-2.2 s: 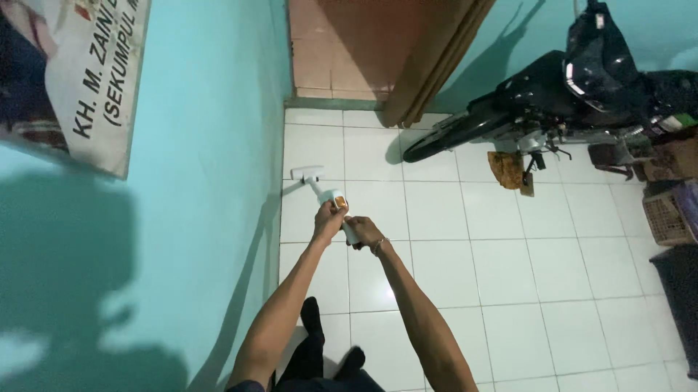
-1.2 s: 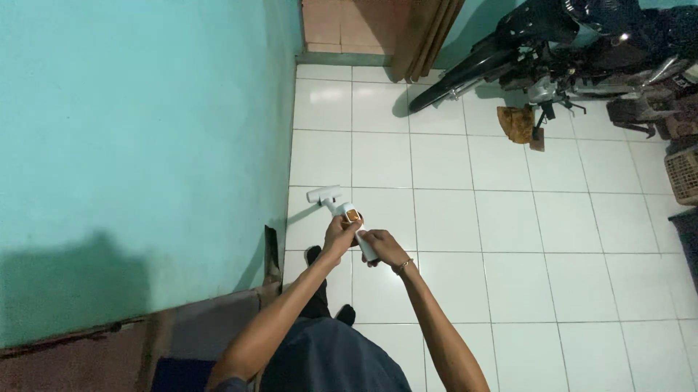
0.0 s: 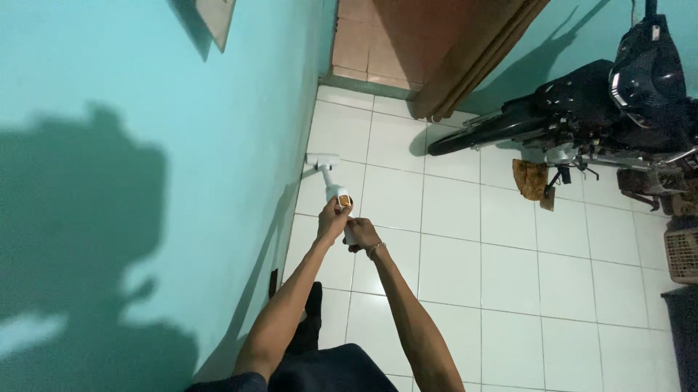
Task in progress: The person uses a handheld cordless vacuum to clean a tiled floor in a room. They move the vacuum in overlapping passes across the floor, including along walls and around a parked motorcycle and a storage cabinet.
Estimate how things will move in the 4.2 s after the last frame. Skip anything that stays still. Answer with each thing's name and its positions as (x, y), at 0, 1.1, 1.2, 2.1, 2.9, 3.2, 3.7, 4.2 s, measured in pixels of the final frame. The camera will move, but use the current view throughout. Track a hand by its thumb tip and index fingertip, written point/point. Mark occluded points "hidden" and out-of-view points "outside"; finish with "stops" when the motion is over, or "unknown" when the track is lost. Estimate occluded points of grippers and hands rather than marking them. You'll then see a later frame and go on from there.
white cordless stick vacuum: (337, 195) (342, 375) (339, 368) (316, 325) outside outside outside outside
left hand: (353, 205)/(344, 198) (356, 386)/(346, 373) (350, 380)/(342, 369) (326, 347)/(326, 341) outside outside outside outside
right hand: (347, 218)/(344, 228) outside outside (319, 360)/(316, 361) outside outside outside outside

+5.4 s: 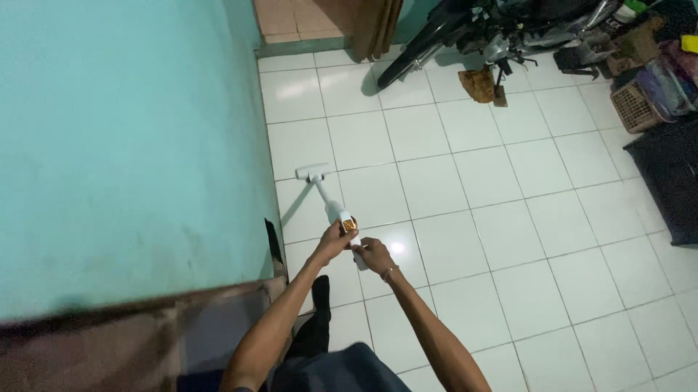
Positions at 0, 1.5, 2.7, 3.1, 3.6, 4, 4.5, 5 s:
white cordless stick vacuum: (340, 215) (344, 203) (399, 323) (395, 264) (373, 143) (368, 120) (389, 159) (430, 252)
left hand: (358, 229)/(352, 225) (360, 221)/(349, 211) (419, 340)/(409, 330) (413, 281)/(403, 275) (386, 153)/(381, 153) (382, 126)/(375, 128) (405, 168)/(398, 168) (448, 261)/(435, 255)
right hand: (352, 247)/(354, 248) (353, 237)/(353, 240) (409, 361)/(412, 366) (403, 297)/(403, 300) (377, 169)/(378, 175) (373, 146)/(375, 153) (398, 183)/(400, 189) (441, 278)/(441, 283)

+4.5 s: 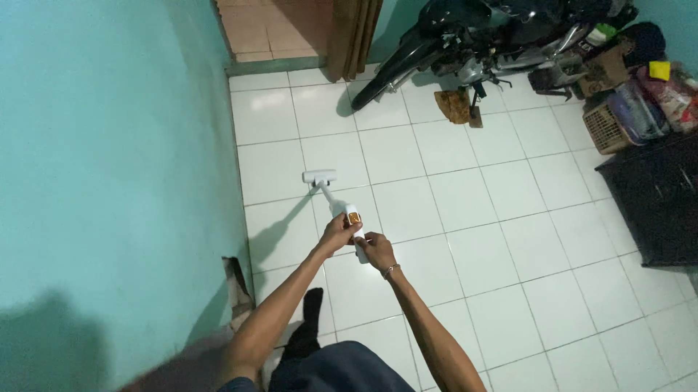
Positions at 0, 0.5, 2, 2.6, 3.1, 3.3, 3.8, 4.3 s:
white cordless stick vacuum: (347, 211) (385, 321) (347, 158) (372, 241) (381, 354) (384, 358) (393, 282) (393, 214)
left hand: (362, 223)/(356, 220) (403, 331)/(392, 321) (361, 169)/(355, 168) (389, 255)/(383, 252) (398, 370)/(390, 359) (396, 372)/(387, 362) (403, 290)/(396, 286) (404, 229)/(397, 223)
right hand: (356, 238)/(360, 241) (394, 352)/(396, 354) (351, 185)/(353, 190) (377, 271)/(380, 273) outside outside (392, 309)/(392, 313) (389, 238)/(389, 241)

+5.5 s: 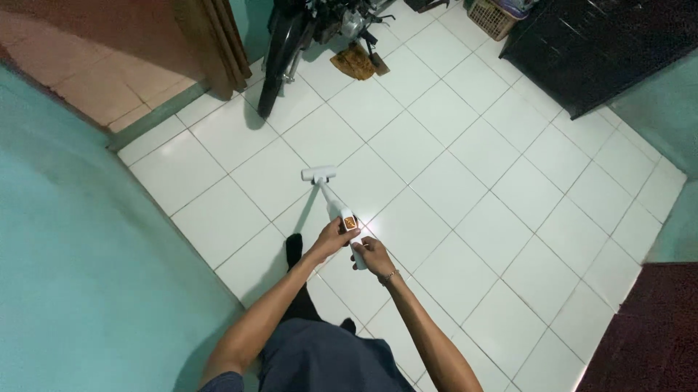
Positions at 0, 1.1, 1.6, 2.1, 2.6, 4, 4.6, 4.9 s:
white cordless stick vacuum: (344, 216) (318, 128) (315, 164) (312, 98) (317, 29) (237, 73) (329, 36) (341, 35)
left hand: (361, 230)/(352, 226) (332, 137)/(328, 140) (327, 173)/(325, 174) (324, 108)/(320, 109) (324, 36)/(321, 38) (228, 74)/(238, 80) (324, 46)/(331, 49) (338, 41)/(343, 46)
right hand: (352, 243)/(352, 248) (317, 148)/(320, 159) (314, 185)/(316, 194) (312, 118)/(315, 128) (318, 47)/(318, 59) (227, 91)/(225, 105) (308, 38)/(310, 54) (325, 43)/(326, 56)

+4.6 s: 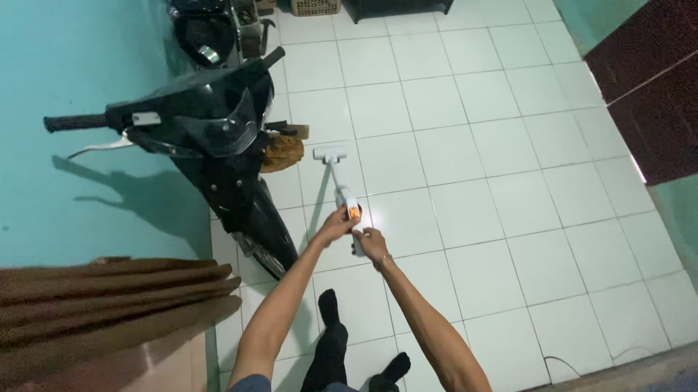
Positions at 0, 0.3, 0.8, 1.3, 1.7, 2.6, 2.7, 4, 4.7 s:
white cordless stick vacuum: (349, 203) (355, 190) (366, 280) (367, 343) (366, 262) (364, 108) (369, 91) outside outside
left hand: (363, 218)/(351, 205) (369, 201)/(365, 194) (382, 292)/(377, 287) (382, 351)/(378, 340) (380, 280)/(374, 271) (373, 120)/(372, 120) (378, 102)/(376, 103) outside outside
right hand: (347, 230)/(353, 233) (357, 213)/(362, 218) (373, 313)/(374, 318) (367, 389)/outside (368, 297)/(367, 301) (363, 126)/(364, 136) (367, 110)/(368, 120) outside outside

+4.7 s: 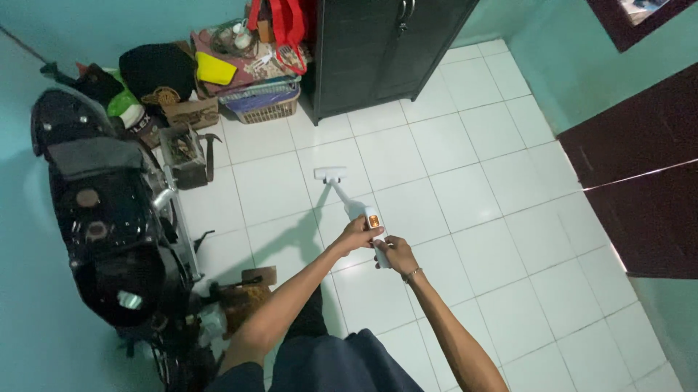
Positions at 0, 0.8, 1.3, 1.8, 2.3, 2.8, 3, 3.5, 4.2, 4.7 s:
white cordless stick vacuum: (366, 215) (403, 294) (388, 184) (389, 133) (420, 207) (443, 282) (444, 275) (436, 181) (442, 124) (465, 187)
left hand: (384, 228)/(375, 225) (419, 310)/(411, 301) (402, 195)/(395, 192) (403, 143)/(395, 145) (434, 219)/(426, 216) (453, 295)/(444, 286) (454, 287)/(444, 279) (451, 196)/(443, 190) (453, 137)/(447, 134) (475, 198)/(467, 196)
right hand: (371, 243)/(374, 249) (408, 329)/(407, 335) (394, 208)/(392, 214) (395, 155)/(394, 161) (423, 232)/(422, 239) (446, 314)/(444, 322) (444, 304)/(442, 311) (439, 207)/(434, 212) (447, 142)/(443, 150) (476, 206)/(469, 214)

